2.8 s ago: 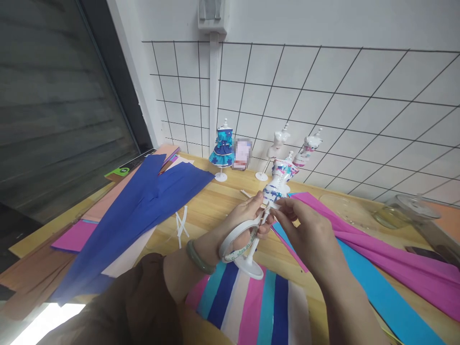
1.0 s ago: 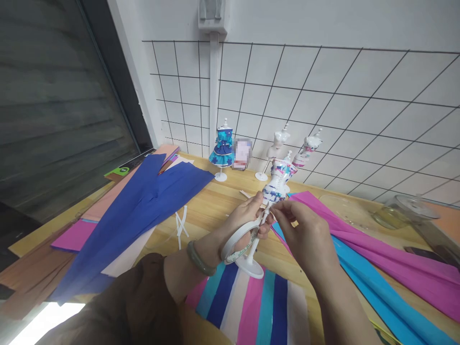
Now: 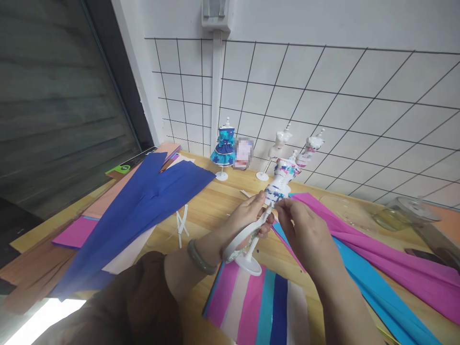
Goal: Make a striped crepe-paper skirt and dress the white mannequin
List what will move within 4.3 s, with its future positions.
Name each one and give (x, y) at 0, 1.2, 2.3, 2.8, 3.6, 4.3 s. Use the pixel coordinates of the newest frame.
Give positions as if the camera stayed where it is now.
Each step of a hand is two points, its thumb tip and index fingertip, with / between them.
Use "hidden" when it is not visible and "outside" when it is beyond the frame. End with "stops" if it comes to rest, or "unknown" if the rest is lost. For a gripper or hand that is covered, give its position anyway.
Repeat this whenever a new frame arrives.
white mini mannequin with colored paper residue: (275, 194) (273, 194) (277, 190) (288, 199) (257, 171) (265, 164)
white double-sided tape roll: (243, 241) (239, 239) (237, 238) (246, 249) (234, 234) (242, 220)
left hand: (264, 188)/(273, 207) (263, 186)/(272, 207) (263, 184)/(275, 209) (271, 190)/(285, 212) (243, 173)/(263, 192) (249, 170)/(251, 183)
right hand: (279, 211)/(277, 212) (280, 212)/(277, 211) (285, 207)/(286, 219) (275, 209)/(275, 222) (252, 218)/(247, 222) (269, 210)/(263, 209)

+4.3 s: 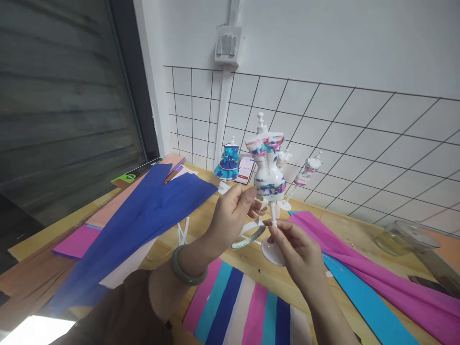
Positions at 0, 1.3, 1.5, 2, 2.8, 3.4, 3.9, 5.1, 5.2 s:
white mini mannequin with colored paper residue: (270, 183) (283, 188) (284, 190) (255, 211) (237, 272) (243, 252) (247, 249) (272, 279) (272, 279)
white double-sided tape roll: (248, 236) (259, 253) (255, 257) (233, 256) (201, 293) (215, 264) (220, 256) (242, 263) (241, 262)
yellow and black thread snips: outside outside outside outside outside outside (353, 324) (269, 259) (270, 258)
left hand: (255, 189)/(256, 201) (276, 206)/(278, 199) (283, 219)/(276, 218) (258, 228)/(248, 239) (240, 271)/(231, 282) (246, 248)/(239, 259) (251, 244)/(242, 251) (273, 255)/(264, 259) (272, 254)/(262, 257)
right hand: (272, 227)/(267, 226) (303, 229)/(308, 228) (299, 229)/(304, 228) (253, 244)/(247, 244) (235, 316)/(238, 335) (337, 330)/(322, 308) (361, 343)/(346, 320) (266, 262)/(260, 262) (267, 262)/(260, 262)

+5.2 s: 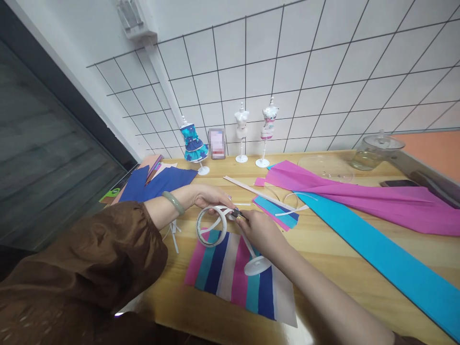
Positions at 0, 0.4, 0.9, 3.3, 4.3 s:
white mini mannequin with colored paper residue: (241, 230) (239, 217) (228, 221) (228, 219) (213, 236)
white double-sided tape roll: (211, 226) (207, 225) (184, 237) (317, 297) (252, 333)
yellow and black thread snips: (239, 215) (250, 209) (301, 233) (320, 243) (320, 243)
left hand: (238, 211)/(231, 216) (234, 204)/(227, 210) (213, 205)/(212, 215) (237, 235)/(234, 240) (222, 270)/(218, 269)
right hand: (239, 218)/(237, 220) (248, 212)/(245, 218) (303, 239)/(302, 231) (315, 270)/(325, 290) (233, 238)/(237, 245)

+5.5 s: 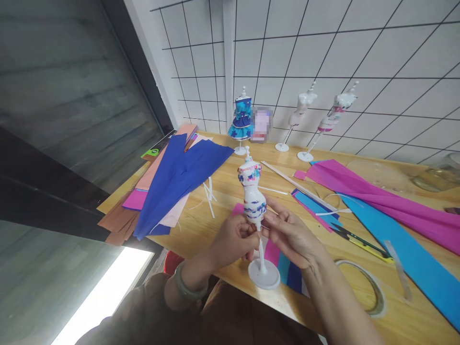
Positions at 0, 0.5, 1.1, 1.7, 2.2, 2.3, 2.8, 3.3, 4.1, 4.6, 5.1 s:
white mini mannequin with colored paper residue: (255, 206) (245, 159) (250, 161) (258, 165) (257, 167) (258, 167) (258, 167) (258, 167) (258, 167) (258, 166) (280, 147)
striped crepe-paper sheet: (275, 257) (275, 257) (275, 257) (275, 257) (271, 248) (270, 249) (268, 250) (272, 248) (279, 261) (331, 300) (339, 236)
left hand: (262, 236)/(258, 236) (242, 176)/(242, 176) (247, 176)/(246, 174) (257, 181)/(254, 184) (253, 188)/(248, 175) (249, 191)/(244, 180) (237, 214)/(235, 215) (244, 209)/(242, 199) (251, 192)/(243, 184) (259, 180)/(254, 181) (278, 170)/(273, 172)
right hand: (266, 212)/(259, 193) (312, 227)/(304, 217) (322, 248)/(315, 239) (315, 242)/(307, 235) (283, 228)/(281, 219) (282, 229)/(281, 224) (279, 229)/(279, 234) (287, 227)/(284, 229) (283, 228)/(281, 234) (297, 232)/(289, 238) (312, 190)/(309, 202)

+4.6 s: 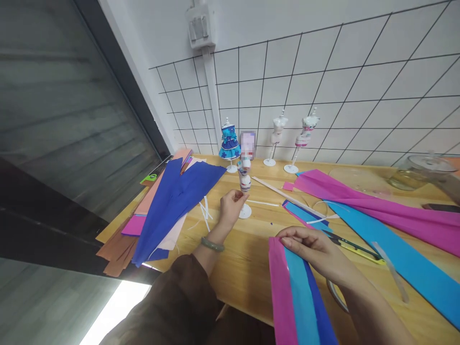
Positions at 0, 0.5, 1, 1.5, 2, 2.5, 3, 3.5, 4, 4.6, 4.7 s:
white mini mannequin with colored paper residue: (245, 182) (257, 165) (276, 160) (270, 159) (277, 164) (280, 163) (280, 163) (277, 160) (258, 147) (274, 155) (273, 155)
striped crepe-paper sheet: (300, 292) (293, 243) (281, 209) (273, 203) (276, 209) (274, 209) (277, 209) (273, 208) (250, 202) (264, 208) (265, 209)
left hand: (249, 195)/(245, 197) (260, 185)/(257, 187) (273, 174)/(275, 185) (280, 189)/(276, 181) (271, 176)/(276, 188) (277, 180)/(278, 188) (276, 177)/(275, 190) (282, 187)/(278, 184) (262, 176)/(261, 167) (277, 186)/(275, 176) (275, 181)/(273, 179)
right hand: (281, 240)/(277, 247) (285, 200)/(287, 211) (289, 183)/(286, 184) (286, 186)/(285, 187) (285, 184)/(280, 185) (283, 184)/(285, 185) (284, 183)/(288, 187) (283, 181)/(286, 184) (276, 184)/(267, 185) (278, 181)/(273, 183) (280, 181)/(275, 182)

